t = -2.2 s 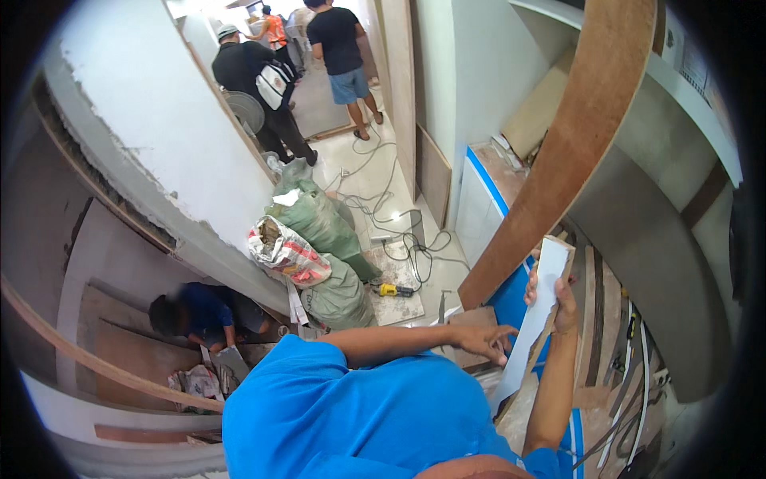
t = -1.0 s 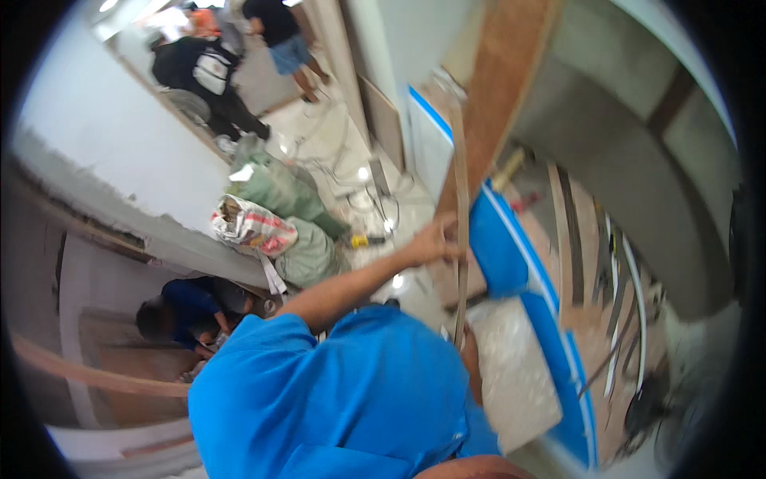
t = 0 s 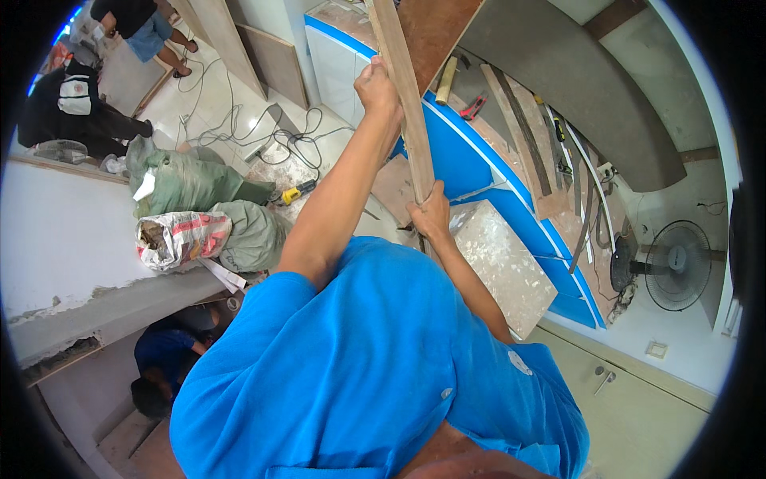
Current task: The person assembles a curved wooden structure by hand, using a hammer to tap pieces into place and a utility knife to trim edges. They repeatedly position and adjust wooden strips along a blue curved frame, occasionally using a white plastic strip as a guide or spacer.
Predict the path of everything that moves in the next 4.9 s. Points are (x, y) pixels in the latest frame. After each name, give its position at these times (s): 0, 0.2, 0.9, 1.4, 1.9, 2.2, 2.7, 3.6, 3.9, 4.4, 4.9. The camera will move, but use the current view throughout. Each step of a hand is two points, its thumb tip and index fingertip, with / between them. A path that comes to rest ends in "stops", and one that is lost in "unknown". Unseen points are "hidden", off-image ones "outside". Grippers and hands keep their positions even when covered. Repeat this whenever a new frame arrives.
long plywood strip with white laminate face: (414, 129) (404, 132) (422, 151) (406, 116) (401, 111) (406, 120) (416, 126) (433, 172) (422, 181) (425, 212) (437, 214)
left hand: (375, 60)/(390, 58) (360, 64)/(377, 64) (373, 118)/(374, 121) (380, 21)/(360, 24) (374, 25)/(374, 38) (358, 27)/(367, 39) (399, 38)/(381, 45) (408, 198)/(415, 176) (437, 183)/(429, 173) (397, 145)/(402, 151) (386, 144)/(396, 146)
right hand: (410, 204)/(431, 190) (405, 204)/(423, 189) (430, 192)/(412, 177) (416, 193)/(406, 179) (413, 202)/(408, 188) (421, 208)/(406, 191) (423, 201)/(411, 187) (424, 154)/(414, 162) (393, 121)/(407, 109) (423, 258)/(443, 222) (448, 253)/(454, 223)

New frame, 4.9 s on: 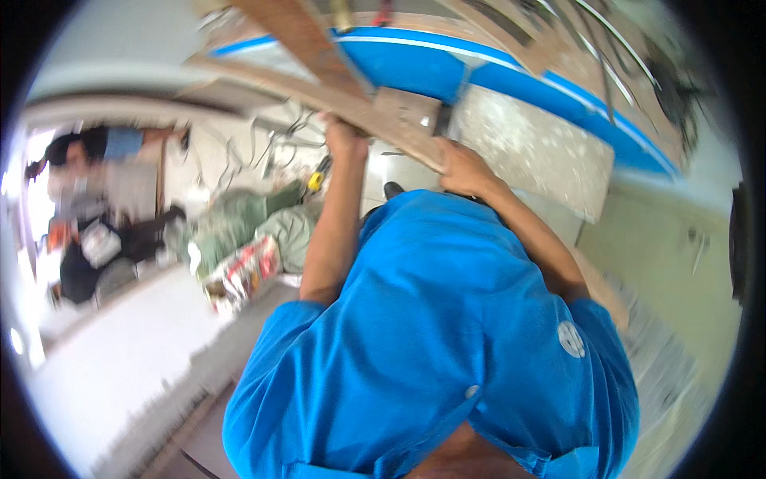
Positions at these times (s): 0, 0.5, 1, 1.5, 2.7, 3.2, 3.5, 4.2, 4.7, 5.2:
long plywood strip with white laminate face: (413, 141) (426, 149) (405, 155) (411, 178) (395, 164) (403, 158) (404, 156) (385, 150) (381, 146) (379, 130)
left hand: (321, 112)/(338, 103) (330, 121)/(354, 113) (332, 125)/(353, 127) (344, 152)/(363, 158) (332, 158)/(344, 156) (356, 140)/(368, 145) (323, 141)/(335, 143) (307, 136)/(311, 132) (300, 128)/(307, 127) (339, 151)/(341, 151)
right hand: (445, 176)/(437, 140) (465, 182)/(457, 144) (459, 197)/(438, 168) (456, 209)/(440, 193) (443, 186)/(415, 185) (430, 183)/(420, 171) (452, 191)/(434, 169) (454, 189)/(430, 178) (458, 192)/(433, 173) (465, 174)/(425, 173)

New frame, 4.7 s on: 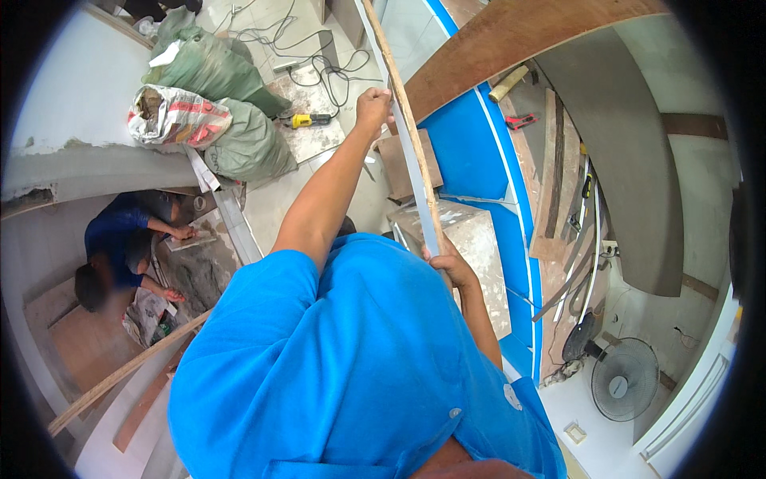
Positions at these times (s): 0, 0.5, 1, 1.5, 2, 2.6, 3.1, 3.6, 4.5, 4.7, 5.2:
long plywood strip with white laminate face: (420, 177) (441, 172) (430, 192) (419, 184) (406, 187) (408, 189) (417, 208) (426, 193) (429, 172) (430, 198) (427, 204)
left hand: (390, 92)/(391, 97) (376, 135)/(376, 137) (422, 139)/(424, 150) (393, 140)/(411, 145) (372, 141)/(389, 147) (363, 129)/(381, 135) (394, 133)/(398, 134) (396, 129)/(415, 133) (389, 68)/(412, 75) (352, 43)/(374, 47) (351, 31)/(366, 51)
right hand: (431, 264)/(424, 233) (454, 262)/(427, 230) (421, 223)/(427, 196) (400, 204)/(424, 177) (396, 202)/(408, 183) (399, 200)/(404, 181) (436, 208)/(430, 204) (441, 253)/(456, 235) (448, 287)/(466, 267) (457, 259)/(469, 245) (442, 244)/(449, 235)

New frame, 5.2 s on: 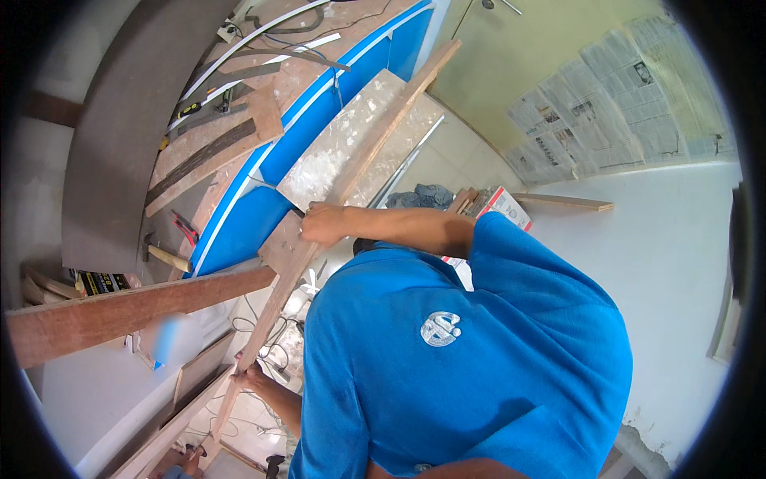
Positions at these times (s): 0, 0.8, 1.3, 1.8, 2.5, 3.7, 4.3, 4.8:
long plywood strip with white laminate face: (305, 251) (281, 276) (284, 265) (327, 238) (357, 190) (277, 218) (209, 367) (212, 372)
left hand: (227, 377)/(232, 359) (234, 370)/(226, 359) (228, 377)/(220, 359) (253, 369)/(247, 348) (287, 289)/(288, 282) (292, 273)/(299, 267) (315, 309)/(324, 308) (343, 329)/(348, 325)
right hand: (322, 241)/(312, 237) (338, 194)/(314, 188) (344, 190)/(328, 173) (415, 107)/(392, 111) (479, 77)/(399, 67) (190, 250)/(185, 223) (191, 377)/(153, 359) (237, 371)/(191, 374)

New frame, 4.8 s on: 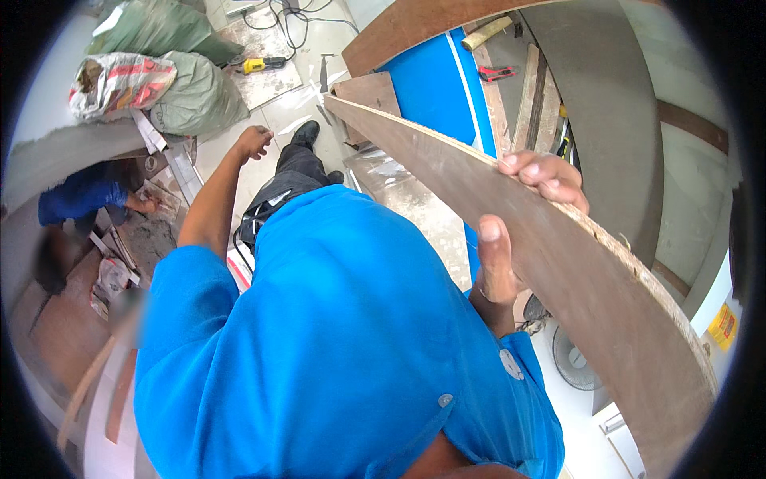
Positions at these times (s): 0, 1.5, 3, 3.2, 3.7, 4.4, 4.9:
long plywood strip with white laminate face: (527, 228) (515, 284) (517, 297) (514, 298) (499, 309) (484, 278) (450, 289)
left hand: (274, 133)/(272, 138) (269, 188)/(268, 190) (267, 181)/(267, 183) (267, 174)/(267, 175) (339, 163)/(336, 149) (433, 236)/(437, 215) (396, 235)/(413, 223)
right hand: (482, 227)/(550, 184) (512, 272)/(552, 266) (529, 319)/(586, 288) (527, 322)/(576, 301) (513, 338)/(551, 323) (503, 339)/(539, 337) (470, 371)/(474, 371)

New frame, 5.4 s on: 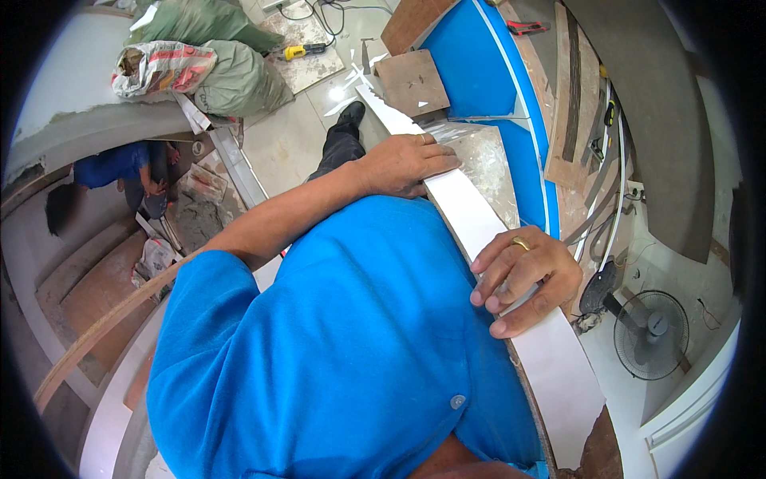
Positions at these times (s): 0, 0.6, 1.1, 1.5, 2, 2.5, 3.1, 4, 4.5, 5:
long plywood strip with white laminate face: (481, 230) (498, 212) (637, 197) (678, 167) (668, 159) (663, 159) (647, 150) (613, 156) (592, 196) (569, 248)
left hand: (427, 188)/(458, 164) (440, 173)/(470, 154) (494, 122)/(502, 102) (517, 110)/(523, 92) (520, 119)/(535, 91) (518, 125)/(527, 88) (521, 113)/(542, 96) (496, 105)/(498, 87) (469, 128)/(472, 112) (417, 123)/(431, 108)
right hand: (502, 340)/(500, 335) (533, 324)/(539, 300) unknown

